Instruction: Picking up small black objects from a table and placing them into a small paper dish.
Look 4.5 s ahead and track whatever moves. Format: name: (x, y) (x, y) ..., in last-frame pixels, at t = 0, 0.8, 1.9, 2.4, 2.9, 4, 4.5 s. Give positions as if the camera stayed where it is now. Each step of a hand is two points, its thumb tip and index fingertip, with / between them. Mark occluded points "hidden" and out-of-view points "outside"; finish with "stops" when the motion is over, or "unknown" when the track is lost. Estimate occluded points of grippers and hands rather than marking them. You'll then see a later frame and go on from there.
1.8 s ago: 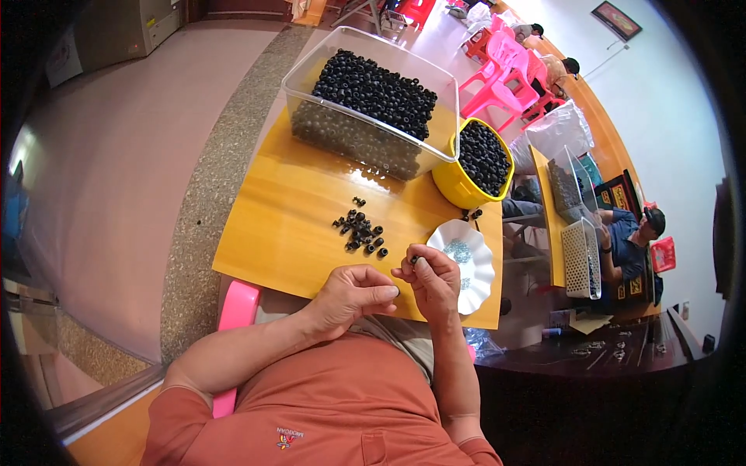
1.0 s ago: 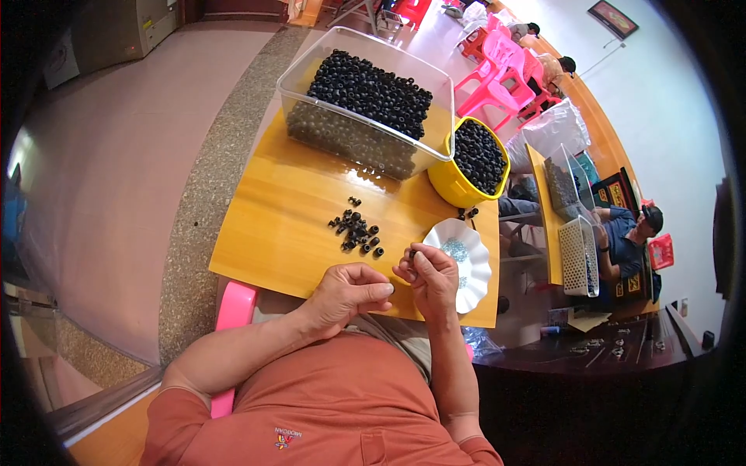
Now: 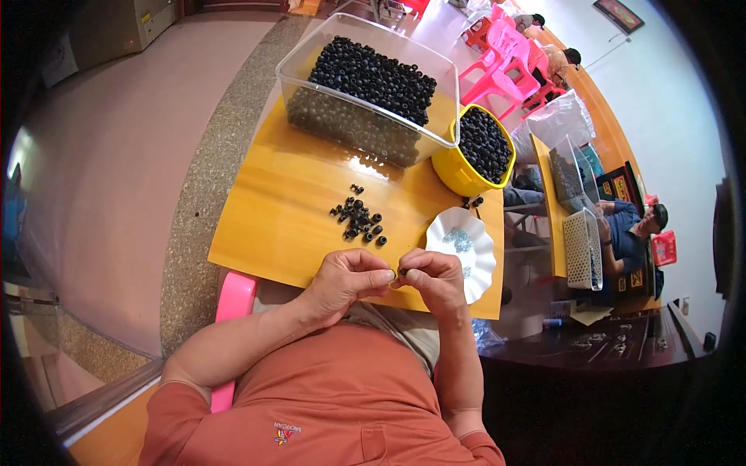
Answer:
small black plastic cap: (402, 271) (399, 284) (392, 272) (384, 269) (382, 271) (388, 272) hidden
left hand: (385, 273)/(385, 269) (391, 286)/(392, 281) (385, 275)/(384, 271) (376, 270)/(373, 267) (373, 270)/(369, 262) (379, 271)/(379, 268) (381, 272)/(380, 271)
right hand: (410, 273)/(405, 267) (405, 286)/(400, 280) (397, 268)/(390, 270) (384, 276)/(390, 256) (378, 279)/(390, 263) (383, 279)/(394, 266) (502, 191)/(507, 182)

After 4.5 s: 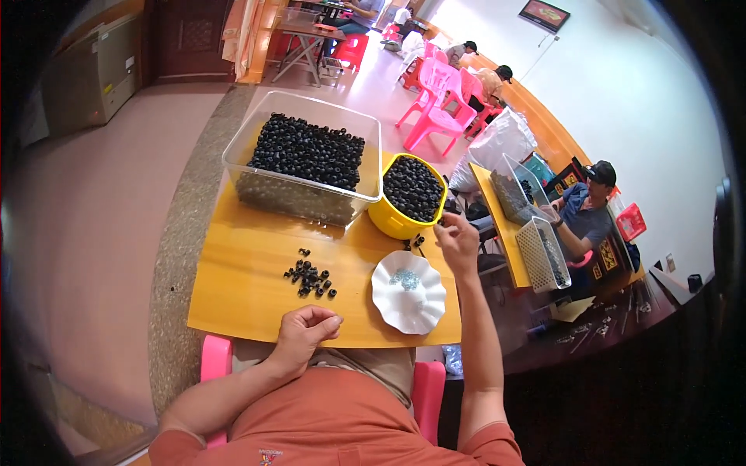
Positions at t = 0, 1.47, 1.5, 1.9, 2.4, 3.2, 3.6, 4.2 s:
small black plastic cap: (324, 275) (324, 275) (324, 275) (324, 274) (337, 275) (335, 311) stops
right hand: (437, 226)/(441, 216) (332, 259)/(328, 252) (334, 259)/(329, 252) (342, 277)/(329, 266) (342, 283)/(341, 272) (336, 322)/(336, 305) (337, 324)/(338, 310) (337, 321)/(342, 310)

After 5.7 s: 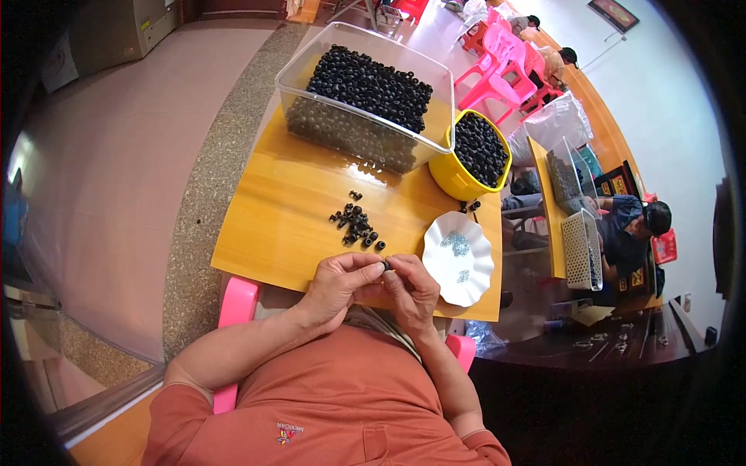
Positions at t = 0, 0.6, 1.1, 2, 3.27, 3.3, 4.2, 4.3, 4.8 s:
left hand: (377, 266)/(383, 262) (376, 270)/(378, 262) (377, 272)/(377, 261) (382, 278)/(381, 265) (362, 251)/(361, 246) (362, 250)/(361, 245) (364, 254)/(363, 247) (364, 255)/(363, 248) (370, 260)/(370, 253)

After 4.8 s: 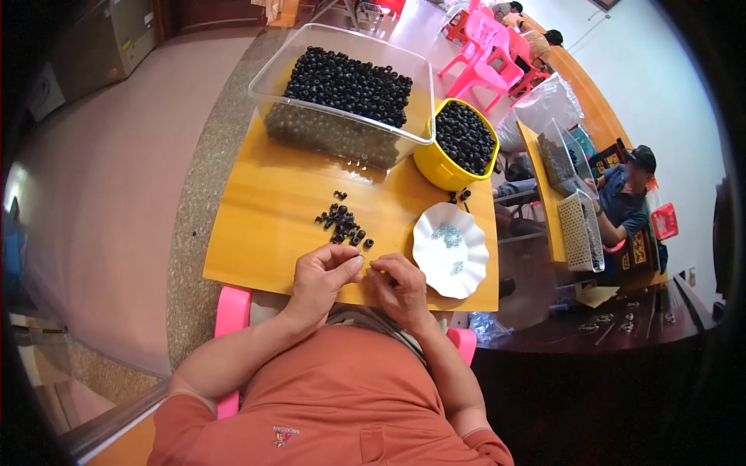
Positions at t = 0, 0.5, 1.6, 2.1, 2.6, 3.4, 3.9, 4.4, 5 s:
left hand: (358, 260)/(358, 253) (359, 263)/(359, 259) (366, 272)/(366, 268) stops
right hand: (373, 273)/(377, 265) (373, 274)/(376, 267) (450, 249)/(453, 241) (449, 248)/(451, 243) (452, 247)/(452, 240) (452, 249)/(452, 246) (446, 251)/(447, 245) (446, 252)/(445, 244) (453, 254)/(449, 247)

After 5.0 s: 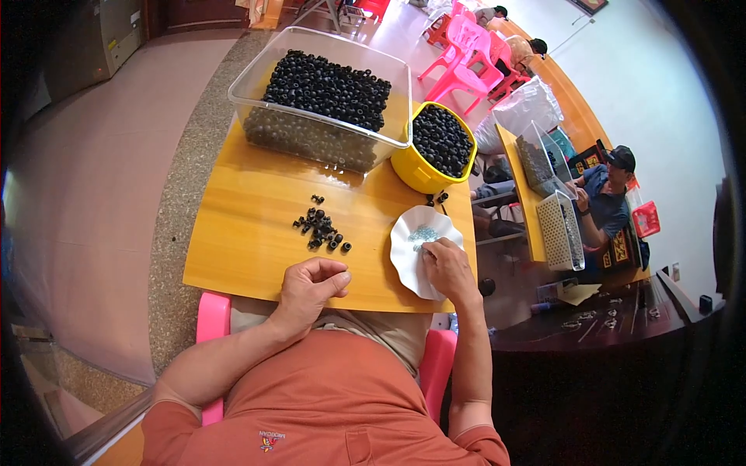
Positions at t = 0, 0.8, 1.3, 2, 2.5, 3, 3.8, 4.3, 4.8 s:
right hand: (431, 255)/(427, 248) (435, 251)/(433, 242) (457, 248)/(457, 240) (443, 249)/(444, 243) stops

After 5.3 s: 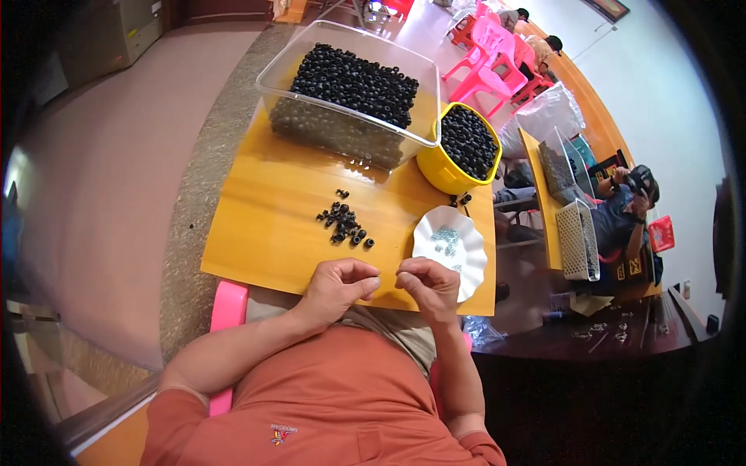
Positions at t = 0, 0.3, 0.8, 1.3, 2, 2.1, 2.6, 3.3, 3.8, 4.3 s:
right hand: (402, 275)/(403, 273) (388, 282)/(388, 280) (389, 285)/(389, 284) (391, 291)/(388, 289) (378, 254)/(382, 244) (376, 254)/(381, 243) (376, 243)/(373, 225) (369, 272)/(366, 234) (377, 237)/(373, 225) (364, 236)/(365, 224)

